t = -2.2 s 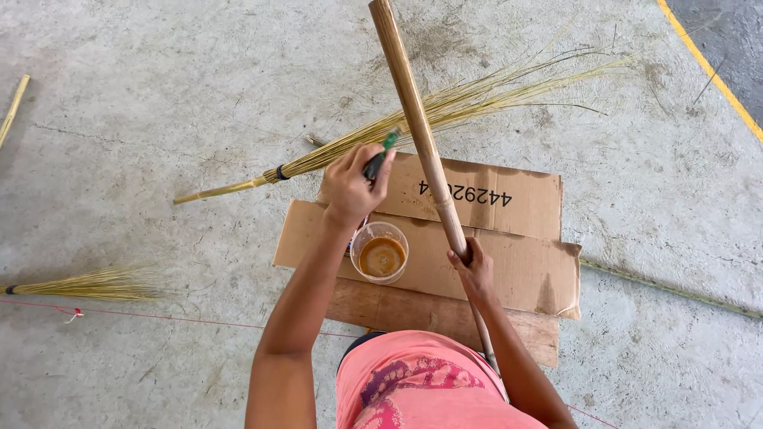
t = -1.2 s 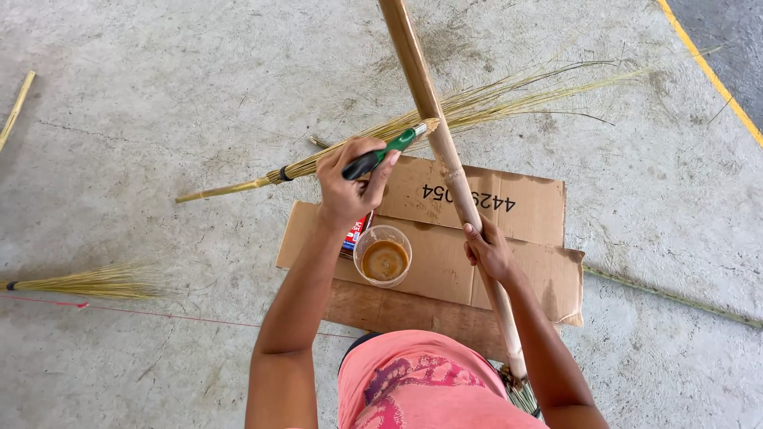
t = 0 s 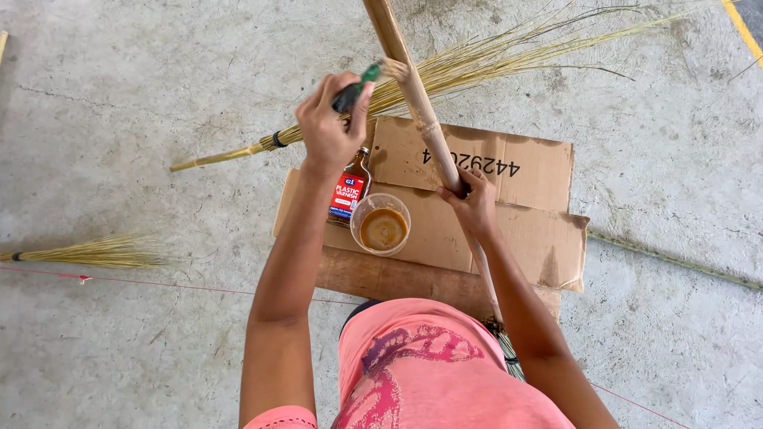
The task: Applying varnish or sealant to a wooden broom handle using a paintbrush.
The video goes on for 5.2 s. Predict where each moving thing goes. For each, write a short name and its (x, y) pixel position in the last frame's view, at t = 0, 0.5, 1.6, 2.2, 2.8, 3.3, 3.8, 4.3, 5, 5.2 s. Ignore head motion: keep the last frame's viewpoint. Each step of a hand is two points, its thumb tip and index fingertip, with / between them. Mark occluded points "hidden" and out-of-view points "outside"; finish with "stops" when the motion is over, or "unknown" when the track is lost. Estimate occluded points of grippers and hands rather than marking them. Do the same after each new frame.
green and black paintbrush: (367, 79) (372, 219) (323, 199) (356, 106) (377, 101) (381, 99) (387, 101) (391, 97) (373, 88) (392, 105)
left hand: (367, 86)/(360, 88) (382, 216)/(374, 214) (293, 182)/(297, 192) (341, 109)/(340, 107) (376, 107)/(369, 104) (382, 106)/(374, 102) (392, 108)/(384, 105) (394, 105)/(384, 102) (373, 96)/(365, 91) (391, 110)/(383, 107)

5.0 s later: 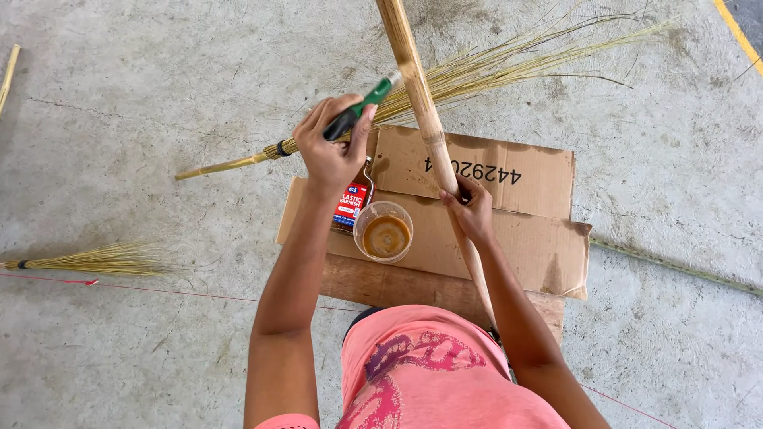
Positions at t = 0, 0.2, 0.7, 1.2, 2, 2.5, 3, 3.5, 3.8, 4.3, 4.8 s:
green and black paintbrush: (372, 99) (391, 115) (395, 112) (386, 114) (378, 107) (384, 118) (383, 128) (377, 123) (397, 121) (380, 102) (374, 62)
left hand: (372, 107)/(364, 102) (390, 120)/(381, 117) (396, 120)/(387, 118) (384, 118)/(378, 120) (374, 114)/(366, 113) (379, 123)/(373, 123) (379, 128)/(370, 126) (367, 129)/(361, 124) (398, 131)/(388, 126) (383, 117)/(376, 111) (377, 73)/(372, 76)
right hand: (440, 192)/(450, 175) (440, 193)/(449, 176) (449, 185)/(448, 169) (437, 191)/(447, 175) (453, 181)/(459, 163) (443, 190)/(457, 165) (453, 182)/(460, 164) (461, 177)/(449, 172) (462, 176)/(451, 166) (451, 177)/(451, 165) (448, 180)/(448, 165)

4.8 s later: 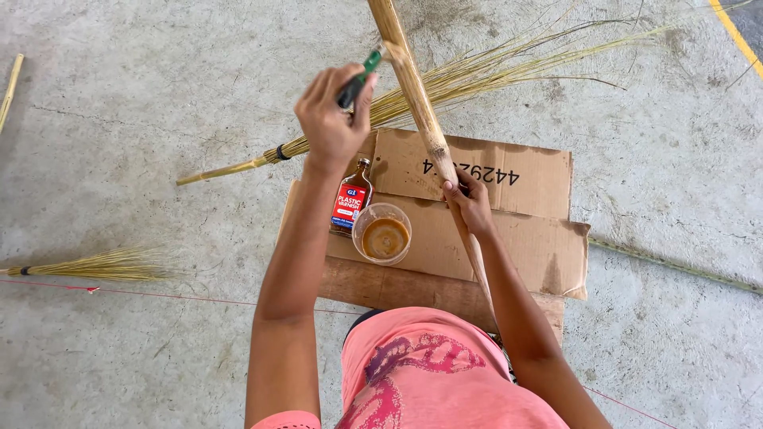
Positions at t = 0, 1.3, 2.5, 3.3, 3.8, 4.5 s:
green and black paintbrush: (368, 67) (380, 219) (359, 120) (388, 100) (328, 8) (405, 78)
left hand: (371, 77)/(367, 80) (385, 221)/(381, 217) (340, 122)/(342, 120) (387, 109)/(380, 108) (337, 10)/(331, 0) (415, 84)/(404, 85)
right hand: (445, 182)/(444, 168) (447, 187)/(442, 180) (446, 189)/(441, 180) (447, 187)/(442, 177) (446, 186)/(441, 180) (435, 198)/(445, 174)

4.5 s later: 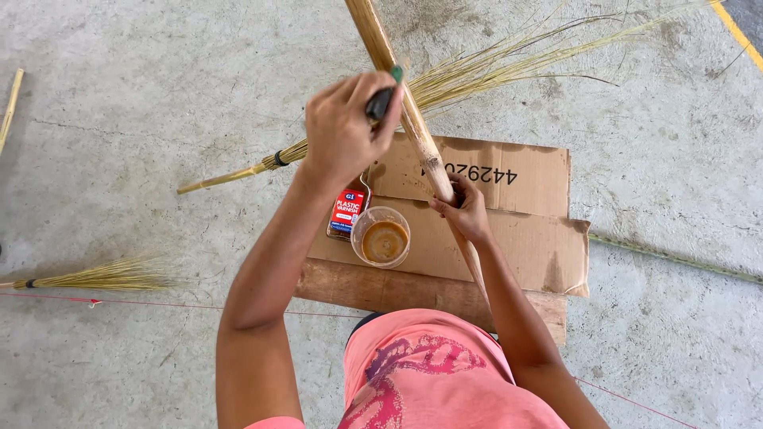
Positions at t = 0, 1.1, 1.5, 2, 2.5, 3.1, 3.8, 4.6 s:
broom with long bamboo handle: (435, 167) (440, 167) (438, 165) (446, 167) (452, 169) (453, 170) (452, 169) (460, 167)
green and black paintbrush: (391, 83) (407, 152) (409, 152) (410, 165) (408, 168) (411, 168) (398, 168) (390, 169)
left hand: (402, 89)/(391, 90) (411, 164)/(404, 165) (414, 167)/(408, 167) (416, 181)/(410, 178) (408, 183)/(401, 177) (412, 190)/(406, 181) (397, 190)/(392, 181) (384, 186)/(379, 175)
right hand: (431, 201)/(441, 176) (444, 184)/(441, 177) (444, 184)/(440, 177) (455, 181)/(445, 177) (446, 189)/(448, 175) (450, 181)/(449, 177) (462, 175)/(450, 181) (455, 178)/(461, 166)

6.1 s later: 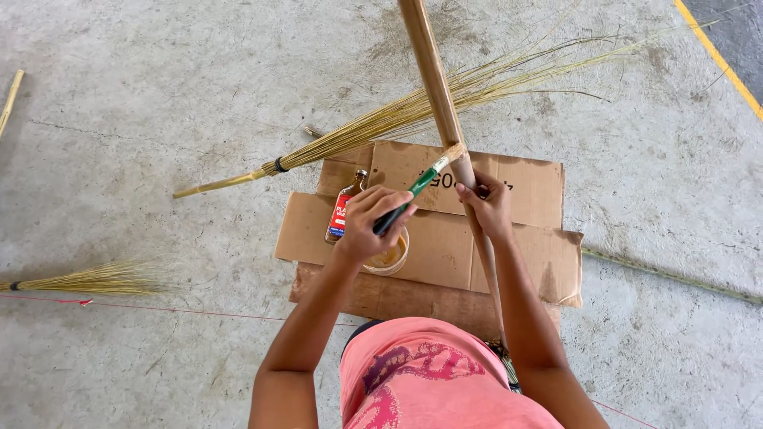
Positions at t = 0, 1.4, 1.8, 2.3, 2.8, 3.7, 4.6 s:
broom with long bamboo handle: (464, 173) (459, 174) (455, 175) (449, 175) (448, 175) (444, 179) (451, 185)
green and black paintbrush: (420, 186) (414, 197) (415, 203) (411, 187) (421, 194) (411, 175) (420, 198)
left hand: (412, 206)/(408, 196) (413, 224)/(410, 213) (418, 228)/(414, 221) (418, 212)/(412, 205) (433, 216)/(425, 208) (419, 172)/(399, 188) (428, 204)/(401, 223)
right hand: (457, 187)/(462, 175) (452, 191)/(460, 179) (451, 190)/(453, 174) (447, 192)/(449, 174) (442, 196)/(450, 175) (437, 199)/(448, 177) (442, 195)/(450, 180)

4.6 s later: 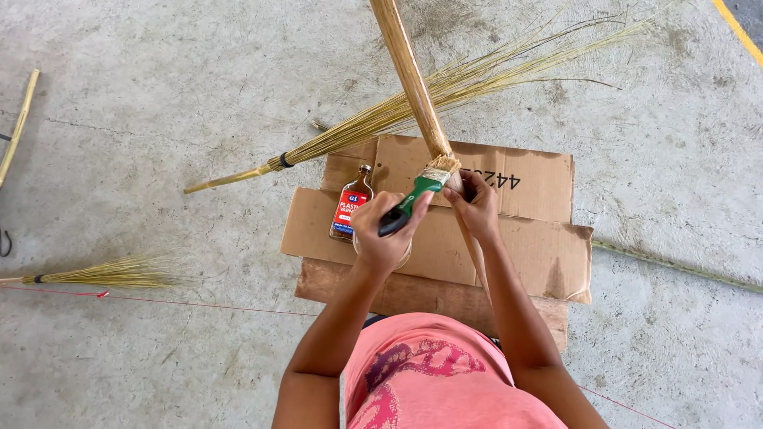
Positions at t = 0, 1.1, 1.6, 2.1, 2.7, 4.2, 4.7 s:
broom with long bamboo handle: (454, 179) (450, 174) (446, 174) (440, 175) (446, 178) (444, 176) (436, 177)
green and black paintbrush: (418, 193) (384, 238) (326, 204) (404, 190) (411, 192) (370, 179) (406, 178)
left hand: (426, 198)/(400, 218) (382, 242)/(387, 232) (315, 205)/(311, 201) (406, 212)/(398, 204) (406, 209)/(400, 204) (372, 202)/(366, 191) (436, 190)/(411, 172)
right hand: (445, 189)/(454, 174) (442, 194)/(455, 169) (438, 199)/(451, 173) (433, 201)/(449, 174) (445, 196)/(451, 180) (441, 210)/(455, 192) (438, 208)/(457, 191)

